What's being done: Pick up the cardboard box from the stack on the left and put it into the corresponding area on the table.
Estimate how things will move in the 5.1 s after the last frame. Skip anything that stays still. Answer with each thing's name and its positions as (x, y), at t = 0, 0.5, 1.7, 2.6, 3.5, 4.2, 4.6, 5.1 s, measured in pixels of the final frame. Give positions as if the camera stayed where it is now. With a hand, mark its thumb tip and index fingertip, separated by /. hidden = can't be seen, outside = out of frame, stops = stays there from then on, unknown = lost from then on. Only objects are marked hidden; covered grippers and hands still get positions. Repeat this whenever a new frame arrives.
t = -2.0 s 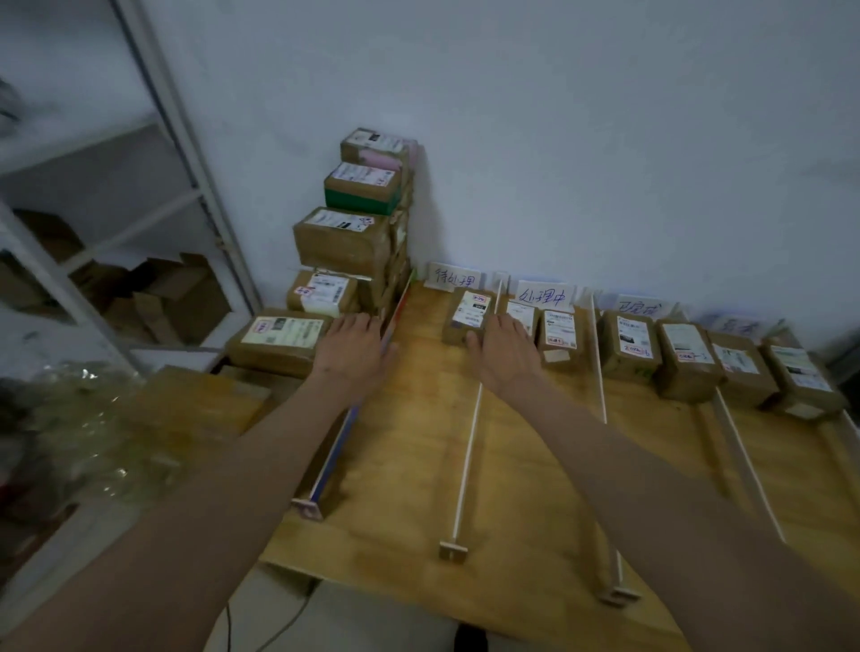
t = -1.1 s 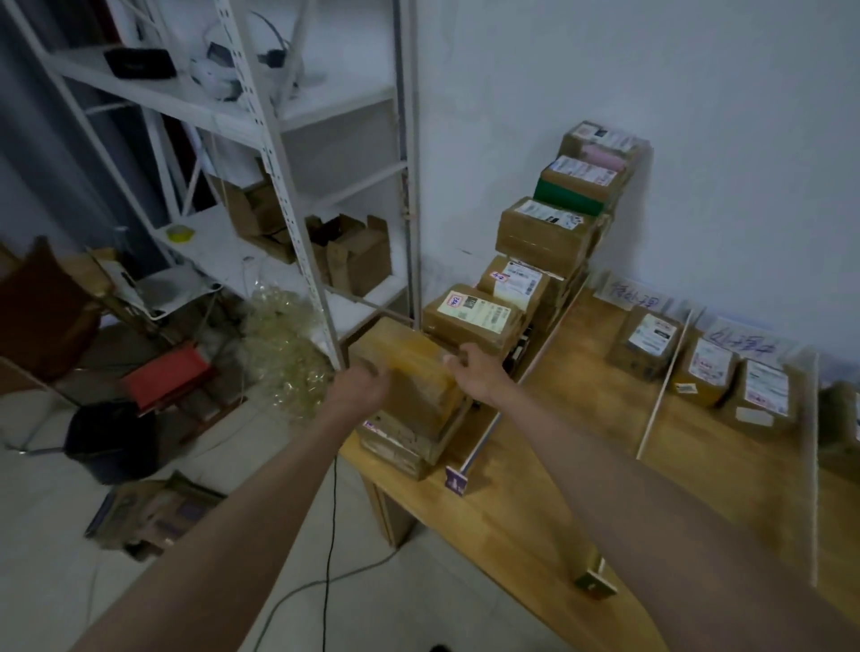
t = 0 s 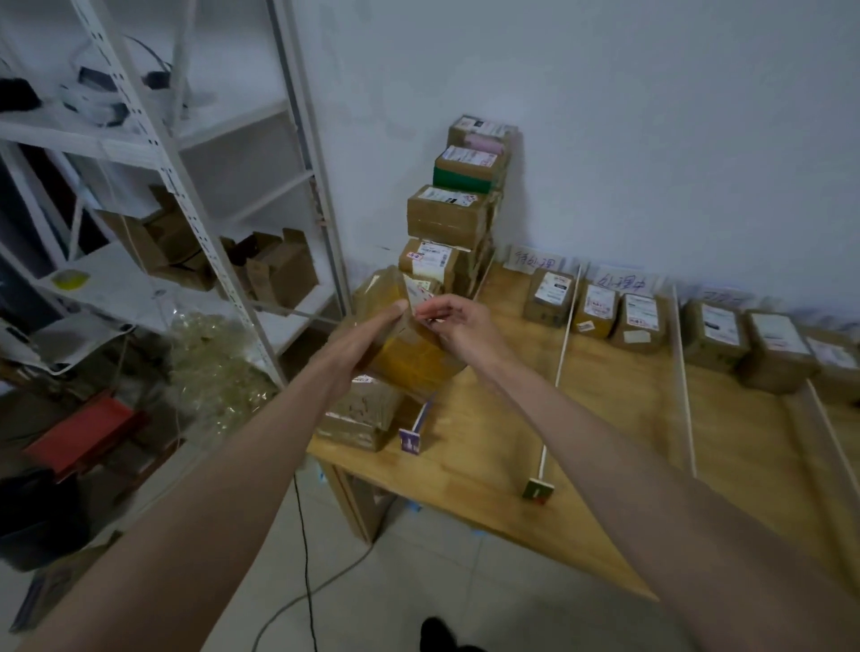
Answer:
cardboard box with yellow tape: (400, 343) (475, 321) (648, 386) (826, 415) outside outside outside outside
left hand: (410, 303)/(390, 322) (451, 313)/(459, 321) (659, 346)/(599, 320) (738, 391)/(695, 379) outside/(854, 385) (853, 409)/(816, 393) (845, 410)/(810, 393) (828, 364)/(792, 348)
right hand: (437, 327)/(419, 316) (511, 315)/(495, 329) (682, 383)/(674, 397) (858, 422)/(838, 436) outside outside outside outside

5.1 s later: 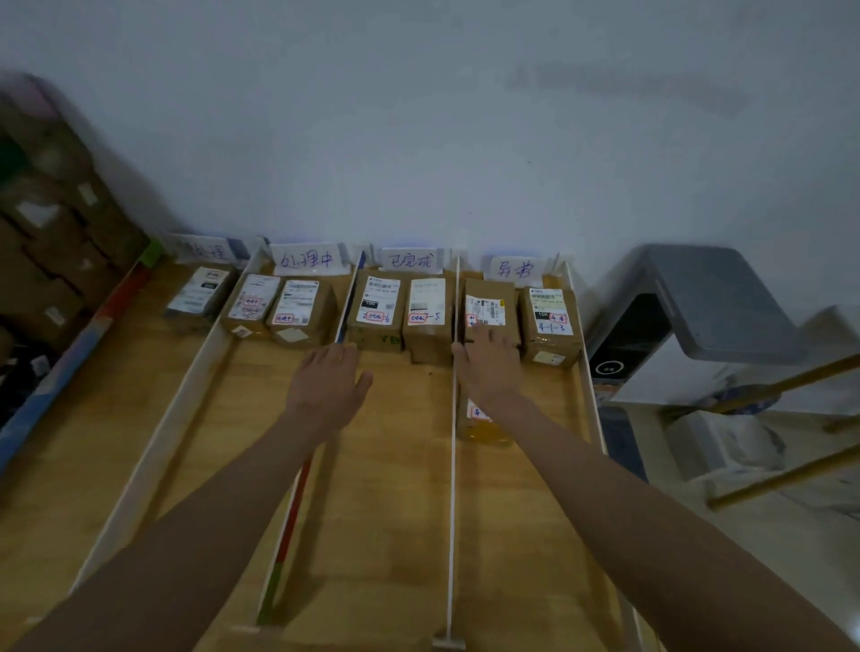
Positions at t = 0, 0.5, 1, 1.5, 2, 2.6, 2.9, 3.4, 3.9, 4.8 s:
cardboard box with pale green label: outside outside outside outside outside outside outside outside outside (160, 509)
left hand: (370, 366)/(353, 347) outside outside outside outside outside outside outside outside (3, 475)/(44, 419)
right hand: (459, 341)/(476, 330) (140, 401)/(181, 360) outside outside outside outside outside outside outside (107, 523)/(157, 540)

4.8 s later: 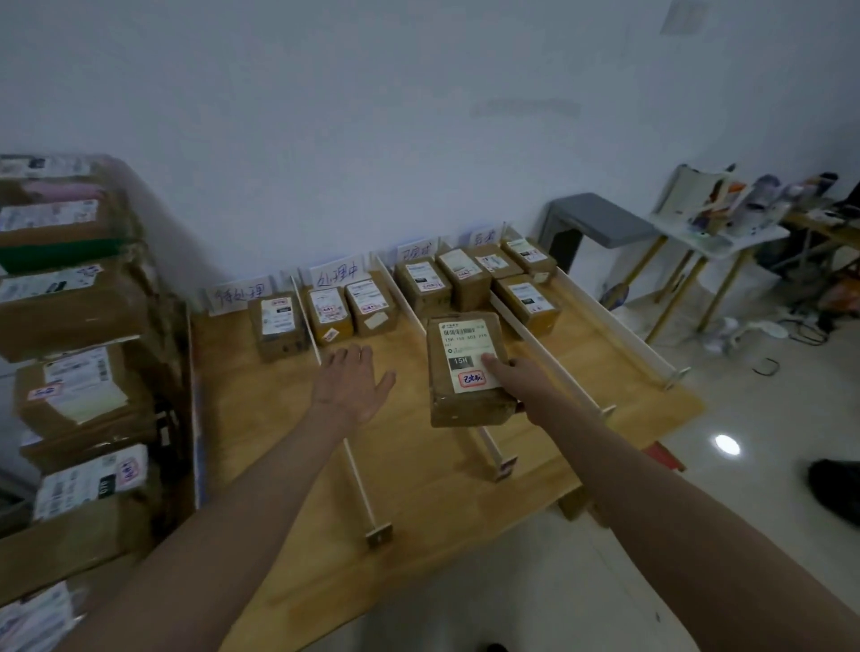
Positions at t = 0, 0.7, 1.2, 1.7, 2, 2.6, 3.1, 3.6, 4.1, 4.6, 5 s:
cardboard box with pale green label: (469, 368) (513, 341) (471, 324) (450, 329) stops
left hand: (392, 368)/(366, 351) (453, 347)/(425, 340) (428, 319)/(405, 317) (422, 324)/(400, 320) (420, 323)/(398, 319) (373, 361)/(337, 354) (220, 458)/(164, 463) (20, 464)/outside (4, 393)/outside (39, 382)/(45, 408) (29, 377)/(31, 400)
right hand: (482, 353)/(489, 372) (525, 325)/(530, 338) (483, 313)/(488, 319) (462, 316)/(465, 328) (468, 304)/(471, 313) (427, 313)/(424, 300) (313, 362)/(313, 340) (172, 380)/(191, 363) (111, 369)/(142, 346) (102, 374)/(121, 373) (73, 367)/(105, 368)

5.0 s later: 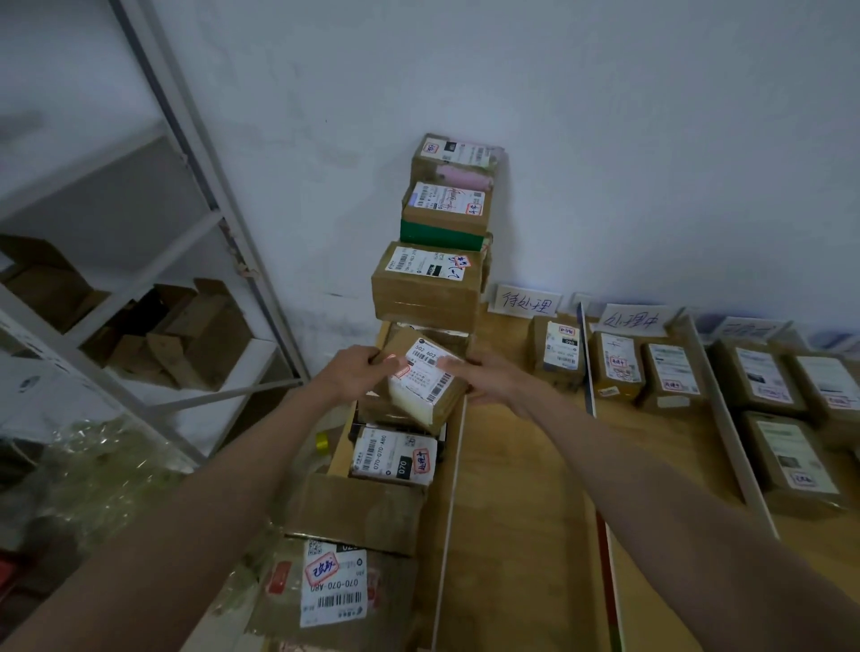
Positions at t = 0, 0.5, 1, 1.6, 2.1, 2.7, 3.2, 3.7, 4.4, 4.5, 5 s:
small cardboard box with white and yellow labels: (426, 378) (485, 396) (718, 498) outside outside outside outside outside outside stops
left hand: (406, 357)/(394, 372) (435, 379)/(420, 371) (622, 465)/(594, 422) outside outside outside outside outside outside outside (827, 636)/(741, 604)
right hand: (437, 363)/(445, 363) (502, 399)/(505, 403) (754, 504)/(736, 520) outside outside outside outside outside outside outside outside

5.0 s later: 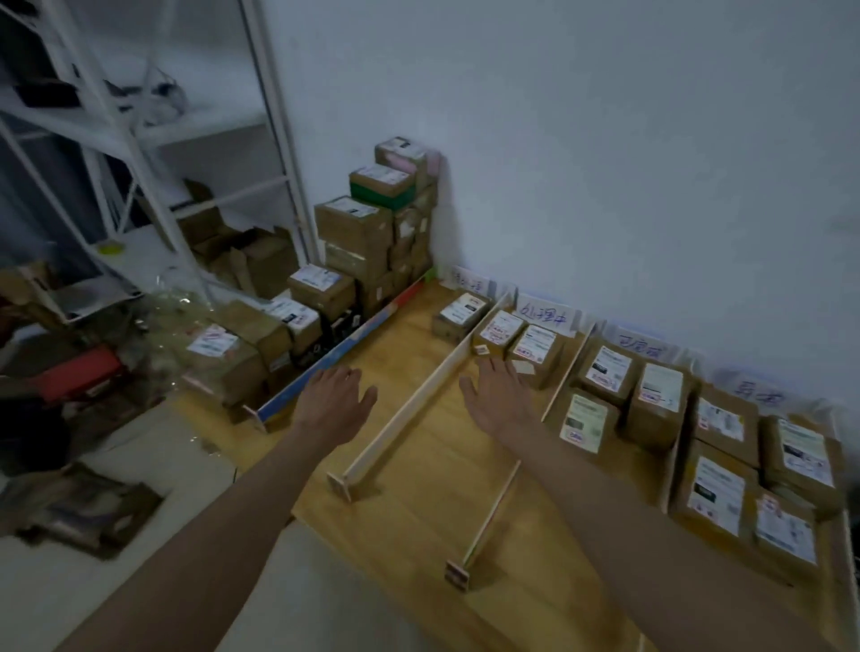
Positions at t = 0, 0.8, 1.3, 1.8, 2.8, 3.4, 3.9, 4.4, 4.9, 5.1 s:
small cardboard box with blue-marked label: (321, 288) (321, 288) (321, 288) (323, 290) (312, 275) (342, 286) (392, 332) (404, 352) (395, 304) (410, 295)
left hand: (374, 386)/(357, 375) (216, 330)/(207, 326) (248, 287)/(243, 283) (290, 272)/(292, 275) (284, 238)/(291, 260) (319, 259)/(318, 287) (360, 286)/(346, 312) (391, 334)/(382, 343) (387, 291)/(383, 297) (403, 284)/(396, 292)
right hand: (464, 372)/(478, 363) (291, 327)/(309, 319) (305, 291)/(322, 291) (327, 284)/(334, 301) (316, 254)/(327, 258) (332, 267)/(333, 284) (386, 311)/(384, 325) (403, 332)/(406, 348) (433, 304)/(440, 321) (449, 303)/(461, 312)

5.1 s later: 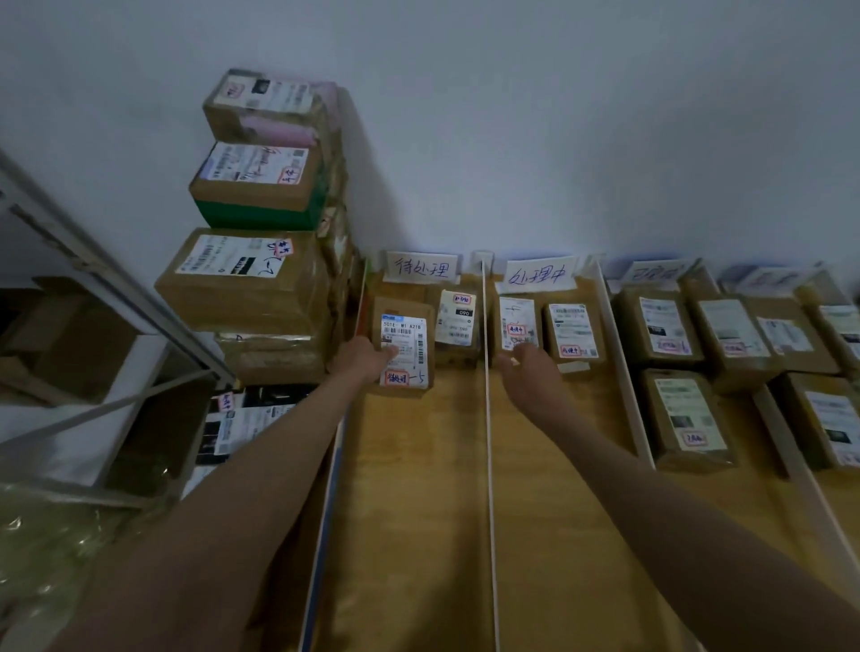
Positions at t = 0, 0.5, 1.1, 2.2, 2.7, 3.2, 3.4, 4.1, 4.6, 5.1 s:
small cardboard box with blue-marked label: (402, 347) (402, 337) (396, 330) stops
long narrow cardboard box: (178, 583) (178, 583) (178, 583) (178, 583) (178, 583) (172, 581) (165, 586) (108, 578) (157, 557) (208, 558)
left hand: (398, 345)/(386, 357) (394, 337)/(381, 343) (402, 359)/(395, 343) (263, 505)/(245, 469) (68, 605)/(57, 568) (108, 565)/(111, 572) (107, 564)/(103, 583) (19, 633)/(45, 545) (69, 522)/(101, 509) (137, 526)/(158, 504)
right hand: (501, 355)/(512, 355) (500, 358)/(510, 349) (496, 361)/(506, 355) (435, 473)/(457, 446) (267, 568)/(305, 525) (217, 580)/(241, 581) (215, 580)/(231, 585) (182, 537)/(210, 560) (172, 641)/(270, 495) (219, 629)/(260, 585)

